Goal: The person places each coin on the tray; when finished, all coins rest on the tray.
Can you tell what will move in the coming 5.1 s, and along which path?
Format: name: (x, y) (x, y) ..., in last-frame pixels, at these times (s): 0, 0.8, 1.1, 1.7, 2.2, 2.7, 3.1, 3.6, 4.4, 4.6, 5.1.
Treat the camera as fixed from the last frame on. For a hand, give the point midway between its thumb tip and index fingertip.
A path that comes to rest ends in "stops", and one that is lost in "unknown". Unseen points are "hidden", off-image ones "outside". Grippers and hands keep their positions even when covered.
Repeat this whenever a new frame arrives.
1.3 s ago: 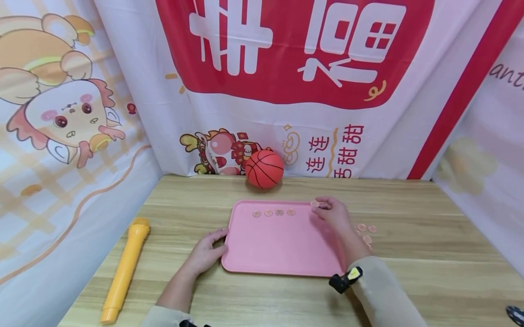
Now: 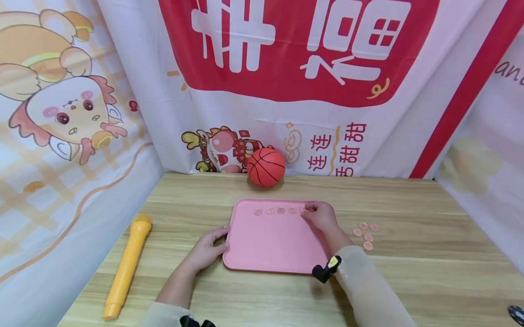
copper coin: (374, 227) (374, 227) (374, 227) (374, 227) (374, 226) (377, 225) (380, 222) (374, 217) (318, 206) (301, 207) (271, 216)
right hand: (299, 209) (342, 207) (358, 211) (371, 220) (367, 224) (371, 226) (373, 220) (367, 214) (314, 207) (297, 208) (264, 216)

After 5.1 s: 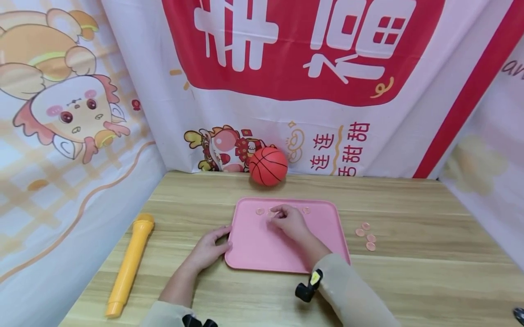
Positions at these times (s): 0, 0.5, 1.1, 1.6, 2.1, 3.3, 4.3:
copper coin: (273, 215) (259, 222) stops
right hand: (266, 216) (253, 222) (253, 224) (259, 219) (295, 216) (365, 231) (364, 236)

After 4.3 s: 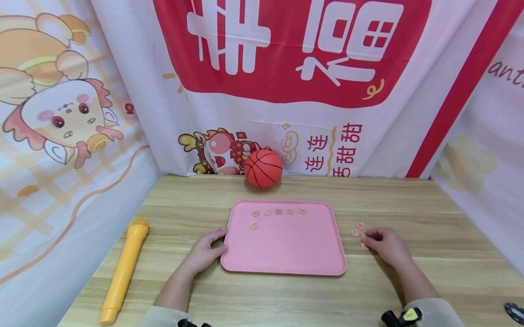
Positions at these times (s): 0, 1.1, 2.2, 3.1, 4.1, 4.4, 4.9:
copper coin: (364, 237) (365, 226) (305, 216) (268, 222) stops
right hand: (359, 236) (357, 222) (302, 216) (263, 222) (263, 223) (274, 220) (311, 218)

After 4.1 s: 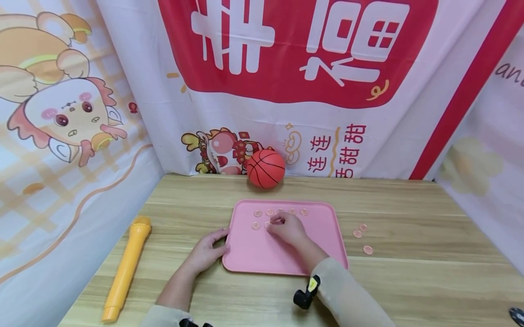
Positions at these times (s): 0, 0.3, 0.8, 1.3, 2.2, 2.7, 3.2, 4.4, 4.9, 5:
copper coin: (368, 250) (368, 250) (368, 250) (368, 250) (368, 250) (367, 249) (370, 250) (348, 231) (322, 223) (316, 223)
right hand: (265, 223) (276, 220) (313, 219) (346, 222) (361, 245) (360, 246) (362, 249) (341, 228) (317, 223) (310, 223)

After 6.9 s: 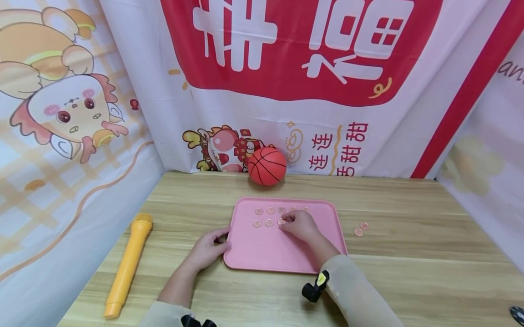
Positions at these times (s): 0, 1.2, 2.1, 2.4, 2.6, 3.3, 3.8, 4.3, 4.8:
copper coin: (363, 225) (363, 225) (363, 225) (364, 224) (364, 225) (367, 222) (363, 217) (347, 210) (322, 210)
right hand: (276, 222) (327, 212) (358, 220) (358, 223) (358, 224) (360, 221) (357, 213) (341, 209) (318, 211)

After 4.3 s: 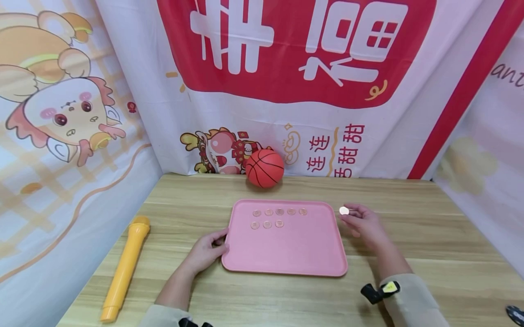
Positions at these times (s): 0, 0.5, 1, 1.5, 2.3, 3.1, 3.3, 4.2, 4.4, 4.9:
copper coin: (344, 211) (320, 212) (297, 219) (291, 223) stops
right hand: (338, 210) (316, 212) (293, 219) (287, 222) (290, 221) (344, 224) (350, 228) (350, 233) stops

